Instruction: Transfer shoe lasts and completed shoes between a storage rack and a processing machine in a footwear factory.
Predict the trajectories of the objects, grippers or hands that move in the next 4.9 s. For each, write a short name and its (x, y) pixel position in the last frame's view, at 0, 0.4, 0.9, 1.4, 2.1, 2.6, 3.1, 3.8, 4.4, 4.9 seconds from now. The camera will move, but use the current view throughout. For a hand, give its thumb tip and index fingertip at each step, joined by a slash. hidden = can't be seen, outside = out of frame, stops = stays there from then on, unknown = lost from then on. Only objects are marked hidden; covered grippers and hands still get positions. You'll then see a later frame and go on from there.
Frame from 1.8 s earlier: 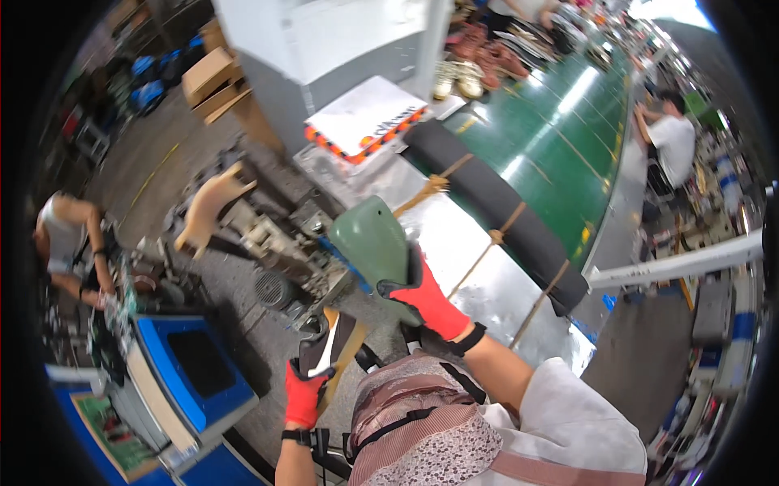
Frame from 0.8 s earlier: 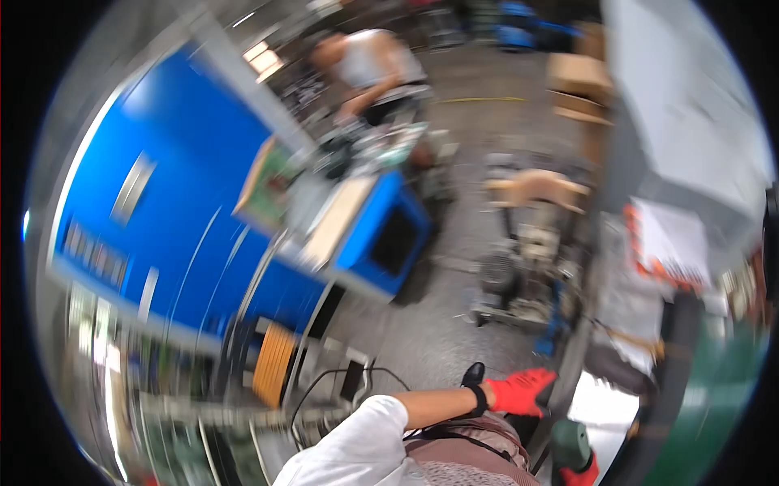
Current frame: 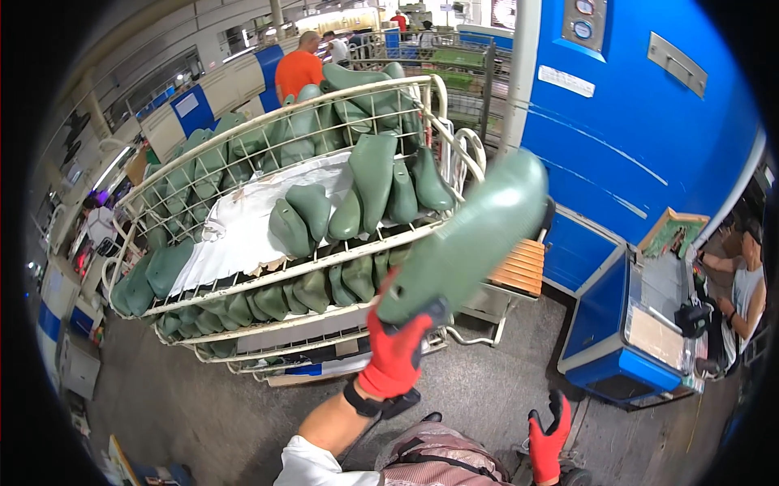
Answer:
green plastic shoe last: (465, 241) (416, 153) stops
brown sneaker with gum sole: hidden hidden (707, 358) (707, 358) (668, 337) (632, 362) (589, 483) outside outside outside
green plastic shoe last: hidden hidden hidden hidden (676, 356) (621, 391) (574, 484) outside hidden hidden
left hand: (431, 317)/(412, 276) (423, 212)/(406, 177) (434, 205)/(430, 161) (513, 264)/(493, 225) (541, 338)/(534, 309) (599, 356)/(619, 329) (564, 476)/(572, 476) outside outside outside
right hand: (535, 419)/(561, 395) (533, 416)/(553, 395) (533, 420)/(554, 406) (644, 365)/(654, 369) (669, 362)/(680, 354) (619, 391)/(617, 395) outside unknown

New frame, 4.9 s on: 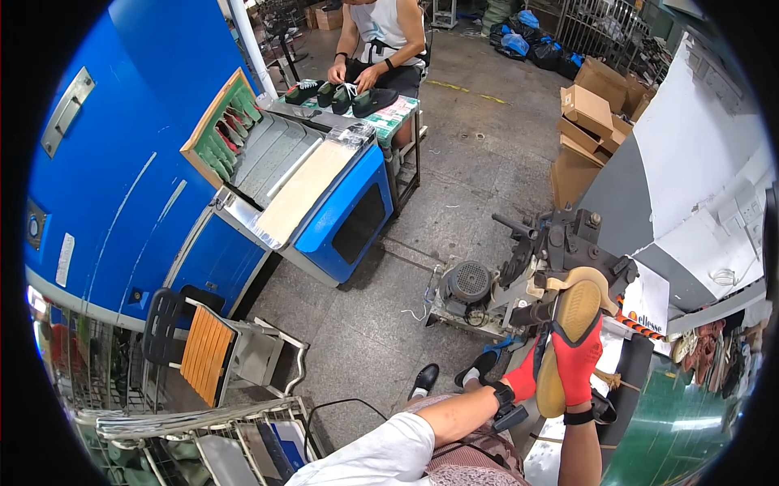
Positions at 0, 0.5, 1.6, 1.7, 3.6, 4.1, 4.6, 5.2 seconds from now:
brown sneaker with gum sole: (602, 408) (602, 408) (600, 392) (604, 397) hidden hidden hidden hidden
brown sneaker with gum sole: (567, 343) (540, 366) (607, 438) (607, 440) hidden hidden hidden hidden
green plastic shoe last: hidden (565, 307) (535, 483) (535, 483) outside outside outside outside
left hand: (542, 340)/(562, 343) (496, 400)/(503, 357) (567, 428)/(593, 415) (568, 428)/(592, 418) outside outside outside unknown
right hand: (556, 333)/(593, 306) (550, 369)/(575, 350) outside (517, 485)/outside outside unknown

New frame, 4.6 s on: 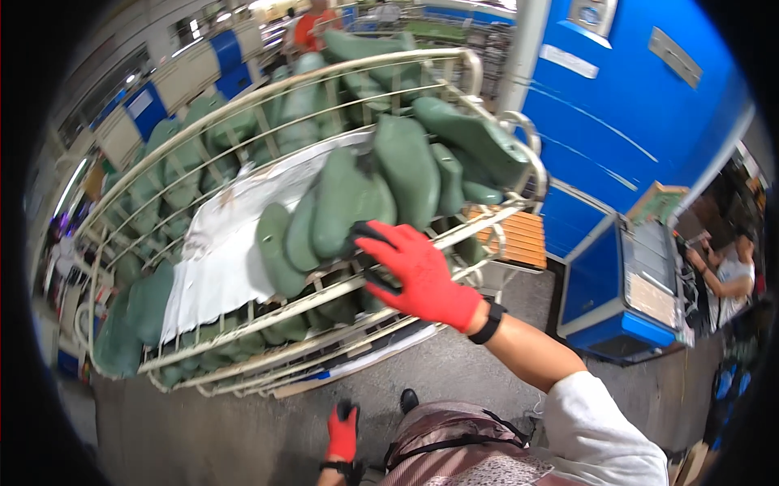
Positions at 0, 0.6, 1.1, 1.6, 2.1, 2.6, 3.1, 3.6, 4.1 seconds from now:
green plastic shoe last: (348, 202) (329, 212) stops
short white string: hidden hidden hidden (536, 404) (536, 404) (536, 404) (536, 404) (518, 401) (538, 390)
left hand: (350, 419)/(340, 409) (313, 298)/(254, 276) (287, 311)/(242, 284) (410, 394)/(406, 384) (412, 380)/(405, 382) (567, 313)/(571, 296) (609, 302)/(626, 288) unknown
right hand: (366, 288)/(351, 244) (446, 329)/(436, 301) (468, 384)/(470, 371) (516, 421)/(518, 420) (551, 412)/(547, 417) (549, 425)/(544, 430) (543, 410)/(537, 413) (516, 408)/(510, 408) (535, 396)/(529, 398)

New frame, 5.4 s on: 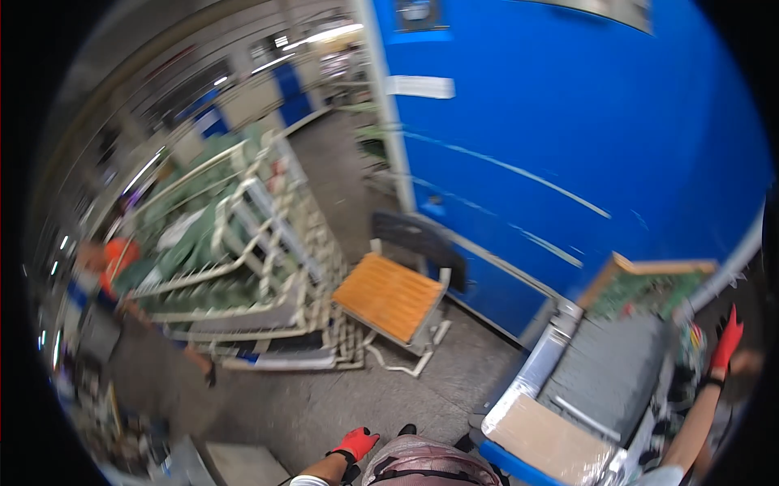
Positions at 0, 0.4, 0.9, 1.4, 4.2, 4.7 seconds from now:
left hand: (379, 437)/(369, 434) (368, 478)/(365, 485) (322, 485)/outside outside outside (263, 459)/(264, 458)
right hand: (727, 319)/(727, 310) (433, 407)/(426, 380) (305, 425)/(296, 405) (180, 369)/(167, 344) outside outside

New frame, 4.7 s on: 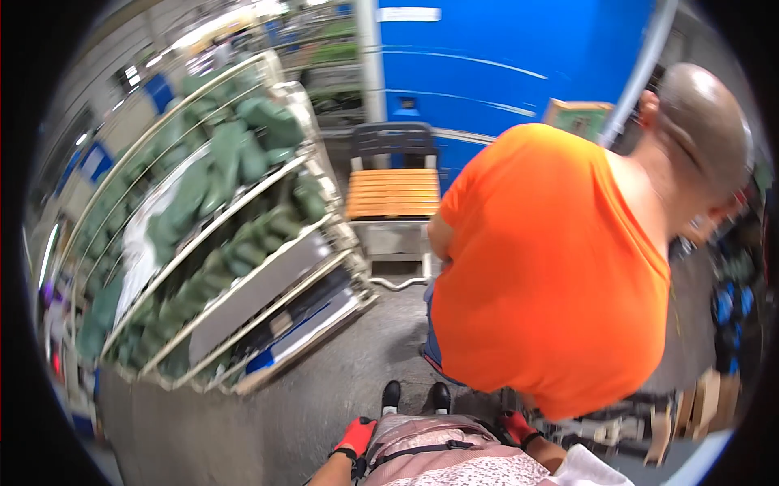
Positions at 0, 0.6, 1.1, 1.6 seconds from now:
left hand: (375, 425)/(372, 426) (341, 405)/(335, 411) (354, 393)/(348, 397) (350, 401)/(343, 404)
right hand: (496, 418)/(498, 416) (464, 441)/(465, 443) stops

